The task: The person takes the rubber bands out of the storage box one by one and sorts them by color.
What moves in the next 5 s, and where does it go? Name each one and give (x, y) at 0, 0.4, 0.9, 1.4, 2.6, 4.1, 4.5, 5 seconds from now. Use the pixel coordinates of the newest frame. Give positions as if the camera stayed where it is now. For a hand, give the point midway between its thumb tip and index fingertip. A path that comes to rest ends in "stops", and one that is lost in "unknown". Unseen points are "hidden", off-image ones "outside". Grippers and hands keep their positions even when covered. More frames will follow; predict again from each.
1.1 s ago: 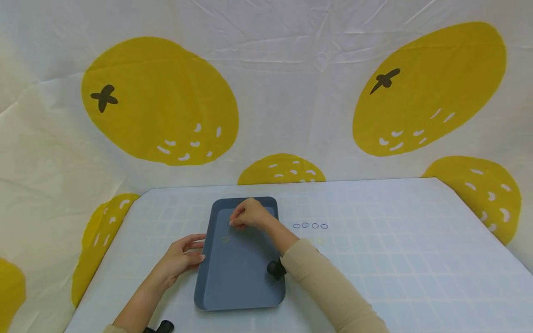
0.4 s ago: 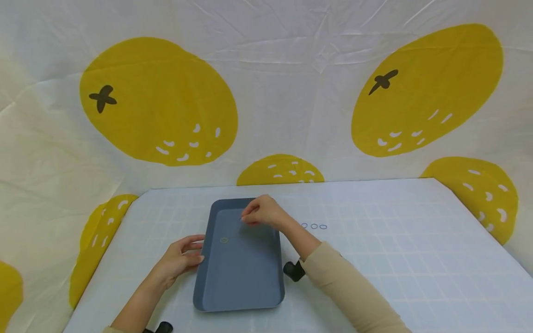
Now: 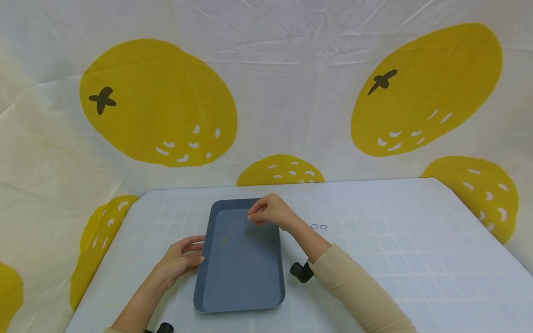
blue rubber band: (247, 221) (256, 219) (268, 215) (278, 212) (311, 211) (334, 219) (335, 224) (332, 224)
right hand: (248, 219) (256, 217) (269, 214) (279, 213) (314, 211) (337, 219) (337, 223) (334, 225)

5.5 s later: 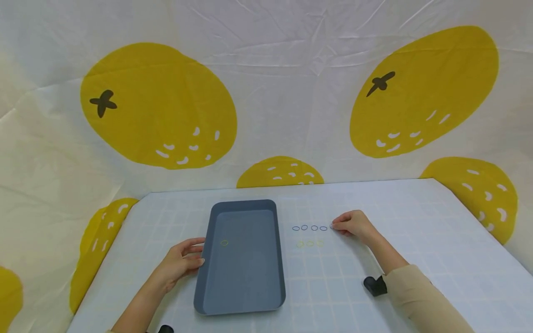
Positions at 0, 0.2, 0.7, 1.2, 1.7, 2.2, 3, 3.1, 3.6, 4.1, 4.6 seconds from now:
right hand: (333, 227) (333, 228) (334, 227) (331, 218) (319, 209) (295, 204) (249, 218) (242, 223) (225, 240) (223, 246) (222, 248)

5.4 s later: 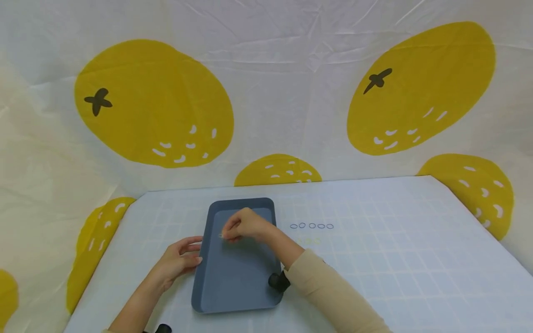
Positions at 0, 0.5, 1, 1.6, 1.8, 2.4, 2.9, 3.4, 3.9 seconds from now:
yellow rubber band: (222, 237) (233, 231) (254, 224) (273, 222) (280, 221) (297, 222) (317, 227) (324, 237) hidden
right hand: (220, 239) (233, 234) (255, 226) (274, 224) (280, 224) (298, 225) (319, 230) (325, 239) unknown

